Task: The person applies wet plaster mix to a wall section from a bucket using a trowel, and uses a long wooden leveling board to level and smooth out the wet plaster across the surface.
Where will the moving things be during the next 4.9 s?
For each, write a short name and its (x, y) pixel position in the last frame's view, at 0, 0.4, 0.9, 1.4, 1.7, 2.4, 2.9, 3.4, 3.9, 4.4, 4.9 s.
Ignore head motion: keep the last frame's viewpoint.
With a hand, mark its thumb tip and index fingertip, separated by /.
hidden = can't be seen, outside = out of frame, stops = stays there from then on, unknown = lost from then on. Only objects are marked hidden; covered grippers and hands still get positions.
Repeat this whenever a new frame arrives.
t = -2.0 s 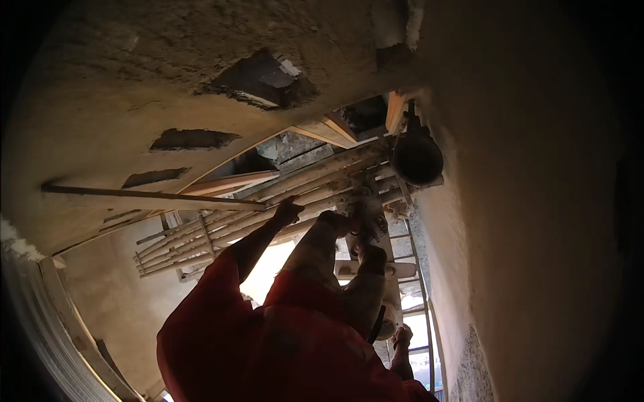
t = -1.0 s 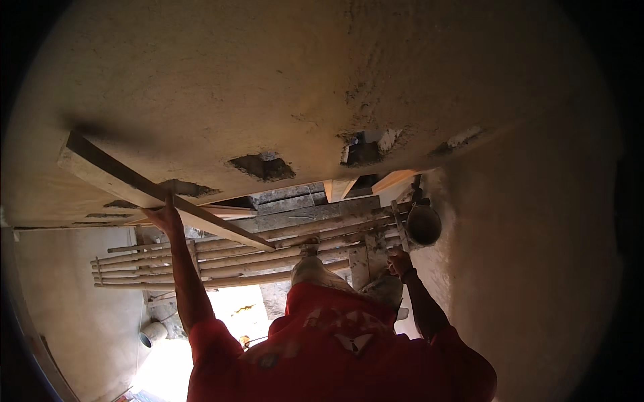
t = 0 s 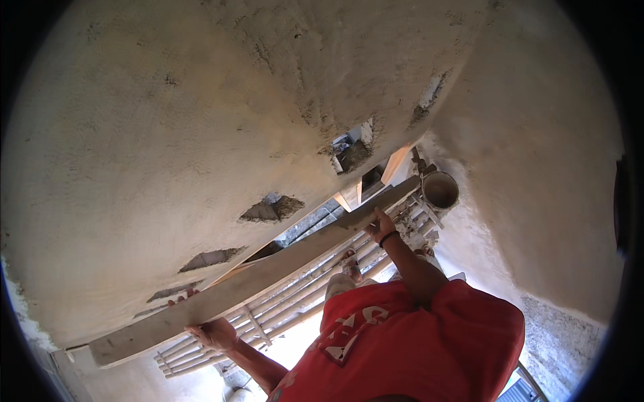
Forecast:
long wooden leveling board: (267, 276) (295, 205) (267, 208) (282, 198) (289, 186) (288, 159) (264, 150) (245, 141) (201, 116) (154, 116) (235, 179)
left hand: (187, 327)/(178, 303) (191, 267)/(196, 257) (165, 278)/(169, 268) (159, 278)/(153, 278) (151, 280)/(144, 280) (137, 283)/(134, 277) (122, 294)/(120, 287) (104, 296)/(107, 290) (95, 298)/(97, 294) (93, 294)/(95, 293) (98, 315)/(93, 319)
right hand: (376, 208)/(372, 210) (377, 154)/(373, 155) (371, 143)/(366, 146) (387, 135)/(380, 134) (386, 128)/(380, 127) (404, 92)/(400, 89) (392, 67)/(390, 63) (366, 40)/(366, 41) (274, 7)/(303, 11) (152, 38)/(258, 4) (309, 130)/(342, 99)

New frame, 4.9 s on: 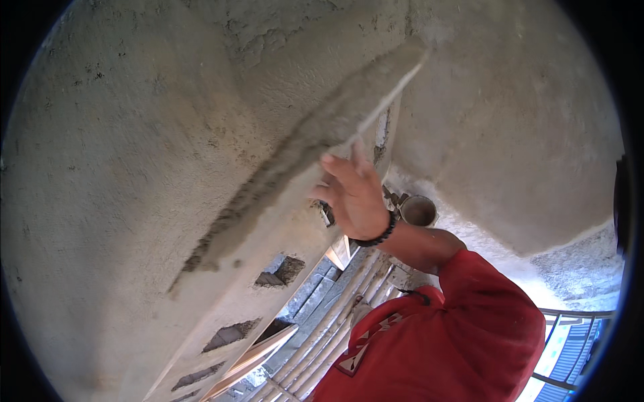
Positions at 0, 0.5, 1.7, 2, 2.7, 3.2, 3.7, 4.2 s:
long wooden leveling board: (252, 236) (331, 275) (471, 128) (475, 127) (340, 301) (287, 248) (281, 221) (245, 142)
left hand: (119, 401)/outside outside/(121, 401) (459, 71)/(450, 60) (457, 77)/(461, 65) unknown
right hand: (327, 159)/(336, 140) (412, 205)/(405, 199) (454, 215)/(449, 218) (470, 236)/(465, 238) (390, 219)/(379, 218) (348, 180)/(341, 182) (353, 152)/(347, 152) (346, 38)/(339, 45)

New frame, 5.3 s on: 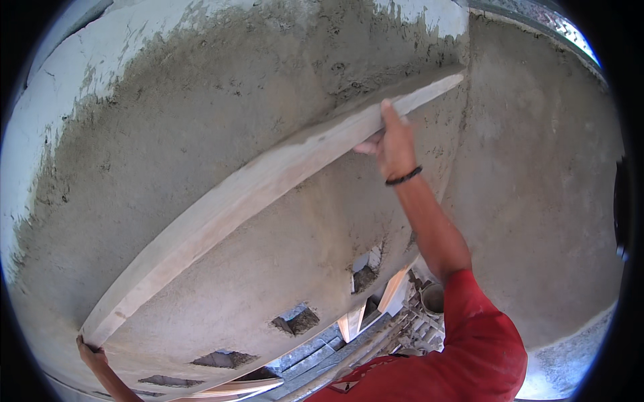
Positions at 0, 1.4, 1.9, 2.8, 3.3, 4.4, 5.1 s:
long wooden leveling board: (252, 189) (199, 94) (155, 88) (302, 224) (319, 276) (329, 200) (309, 188)
right hand: (385, 104)/(372, 113) (394, 16)/(382, 20) (386, 7)/(375, 7) (399, 159)/(387, 165) (392, 226)/(384, 226) (420, 126)/(411, 128) (423, 104)/(414, 108)

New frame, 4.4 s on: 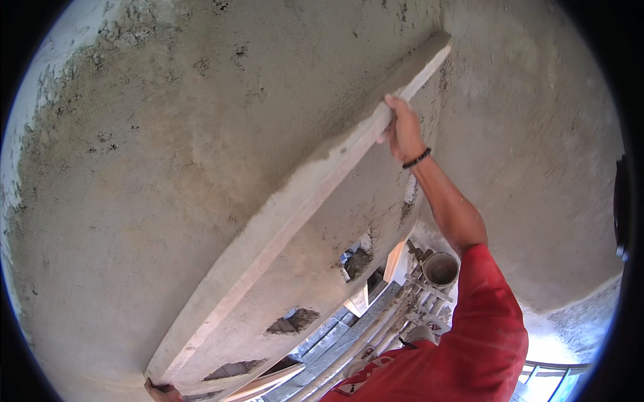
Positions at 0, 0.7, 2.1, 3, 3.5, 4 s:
long wooden leveling board: (292, 206) (261, 201) (221, 195) (236, 247) (326, 350) (351, 356)
left hand: (144, 379)/(146, 373) (135, 373)/(137, 366) (106, 384)/(107, 378) outside/(114, 396) outside outside
right hand: (389, 98)/(379, 102) (388, 70)/(378, 76) (362, 50)/(350, 58) (416, 91)/(401, 92) (409, 285)/(396, 286) (424, 295)/(413, 297)

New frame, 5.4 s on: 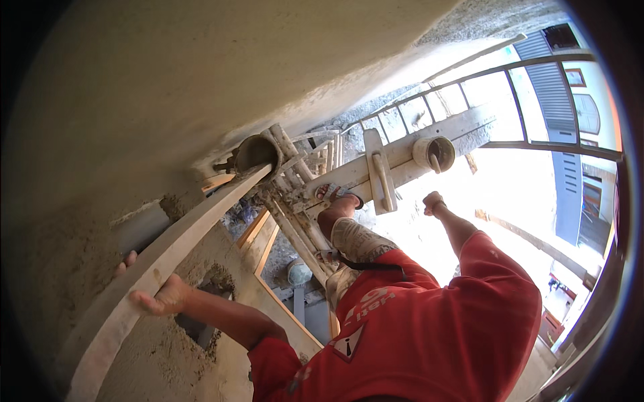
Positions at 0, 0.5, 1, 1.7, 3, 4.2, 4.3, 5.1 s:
long wooden leveling board: (181, 238) (209, 216) (211, 228) (204, 278) (227, 258) outside outside outside
metal trowel with wooden handle: (435, 164) (436, 163) (435, 161) (236, 228) (253, 207) (339, 183) (336, 184) (273, 361)
left hand: (131, 300)/(116, 269) (123, 339)/(98, 313) (146, 342)/(114, 315) (216, 353)/(173, 325) (199, 374)/(171, 365) outside/(136, 388) outside unknown
right hand: (426, 205)/(427, 206) (438, 177)/(449, 177) (455, 165)/(455, 172) (314, 239)/(295, 226) (297, 200)/(281, 196) (362, 194)/(357, 184) (359, 192)/(357, 183) (315, 321)/(280, 316)

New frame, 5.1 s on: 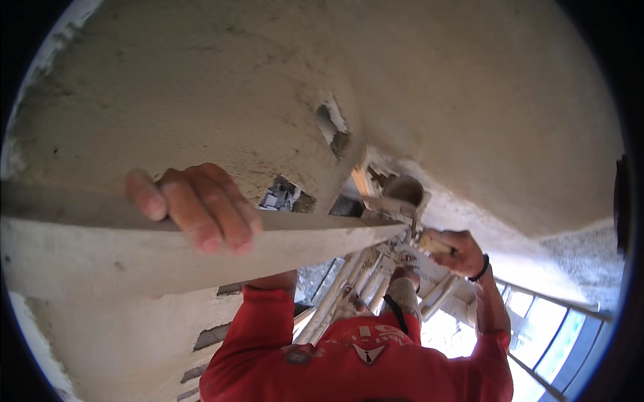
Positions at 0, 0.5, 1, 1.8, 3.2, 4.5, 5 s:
long wooden leveling board: (257, 244) (163, 353) (169, 386) (197, 390) (191, 360) (195, 362) (191, 356)
metal trowel with wooden handle: (415, 237) (410, 195) (405, 232) (382, 234) (391, 250) hidden hidden
left hand: (159, 302)/(158, 210) outside/(73, 343) outside/(123, 391) (184, 384)/(183, 397) (177, 349)/(171, 360) (182, 352)/(171, 362) (182, 349)/(172, 359)
right hand: (436, 257)/(430, 231) (426, 221)/(424, 206) (421, 249)/(418, 235) (397, 247)/(392, 237) (399, 259)/(396, 256) (392, 251)/(389, 243) (396, 254)/(393, 245)

